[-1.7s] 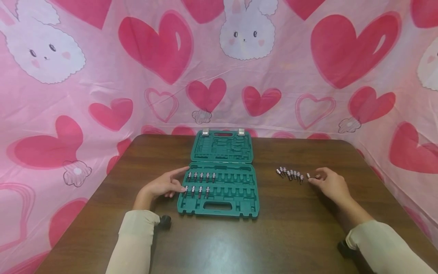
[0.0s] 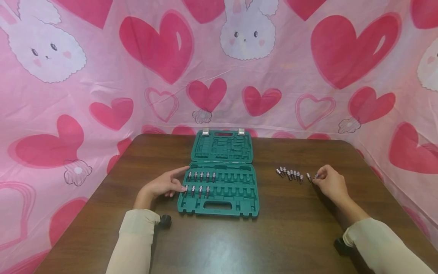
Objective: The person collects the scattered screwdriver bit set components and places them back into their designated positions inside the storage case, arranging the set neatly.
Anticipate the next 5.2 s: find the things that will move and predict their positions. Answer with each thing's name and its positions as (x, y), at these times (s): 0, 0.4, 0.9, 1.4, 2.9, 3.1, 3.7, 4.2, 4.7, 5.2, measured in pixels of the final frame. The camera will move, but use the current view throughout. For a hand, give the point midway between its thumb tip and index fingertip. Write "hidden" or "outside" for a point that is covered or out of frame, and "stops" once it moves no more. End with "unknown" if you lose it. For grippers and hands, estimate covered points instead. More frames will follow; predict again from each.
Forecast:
silver socket bit with dark tip: (318, 177) (312, 174) (298, 174) (288, 174) (246, 175) (241, 176) (230, 177) (222, 179) (217, 183) (216, 186)
right hand: (319, 180) (314, 177) (301, 175) (290, 175) (245, 176) (240, 177) (229, 178) (221, 180) (216, 185) (214, 189)

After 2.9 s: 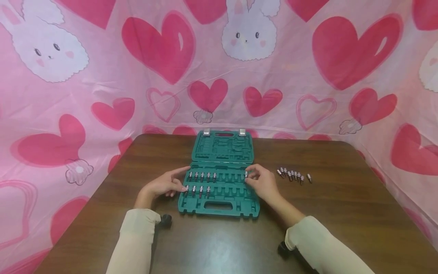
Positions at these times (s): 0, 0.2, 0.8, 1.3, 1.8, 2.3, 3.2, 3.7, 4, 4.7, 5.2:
silver socket bit with dark tip: (246, 175) (241, 176) (230, 177) (223, 179) (218, 183) (217, 186) (215, 190) stops
right hand: (246, 176) (241, 177) (229, 179) (222, 181) (217, 185) (214, 189) (214, 187) (214, 187) (217, 183) (241, 173) (255, 169)

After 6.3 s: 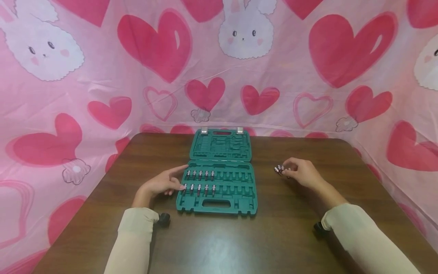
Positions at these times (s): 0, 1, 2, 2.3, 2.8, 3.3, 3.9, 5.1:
silver socket bit with dark tip: (299, 177) (299, 177) (300, 176) (300, 176) (298, 173) (286, 169) (270, 167) (244, 167)
right hand: (284, 170) (300, 170) (301, 177) (301, 178) (300, 175) (288, 170) (271, 169) (244, 168)

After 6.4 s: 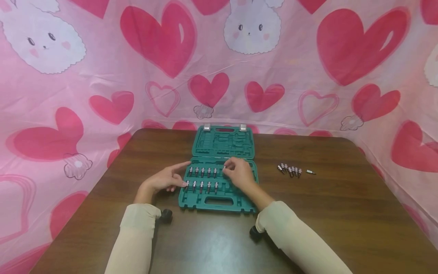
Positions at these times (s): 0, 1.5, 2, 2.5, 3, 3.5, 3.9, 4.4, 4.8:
right hand: (224, 169) (220, 169) (221, 169) (222, 170) (225, 169) (242, 165) (251, 164) (264, 165) (277, 163)

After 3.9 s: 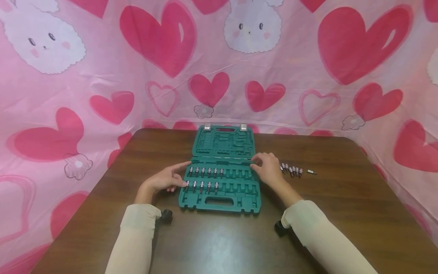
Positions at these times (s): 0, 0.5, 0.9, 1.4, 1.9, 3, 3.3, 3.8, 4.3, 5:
silver socket bit with dark tip: (311, 172) (311, 172) (311, 172) hidden hidden (310, 173) (309, 172) (305, 168) (296, 166) (277, 165)
right hand: (251, 163) (265, 165) (278, 163) (291, 164) (301, 166) (308, 172) (309, 174) (307, 170) (297, 167) (278, 166)

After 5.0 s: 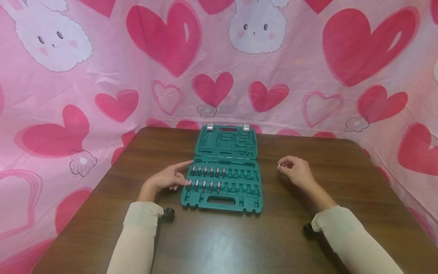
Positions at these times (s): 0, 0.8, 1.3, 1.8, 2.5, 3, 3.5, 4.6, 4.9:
silver socket bit with dark tip: (279, 166) (258, 165) (248, 166) (237, 167) (230, 170) stops
right hand: (280, 167) (258, 167) (247, 167) (236, 169) (229, 170) (229, 170) (230, 168) (245, 163) (254, 164)

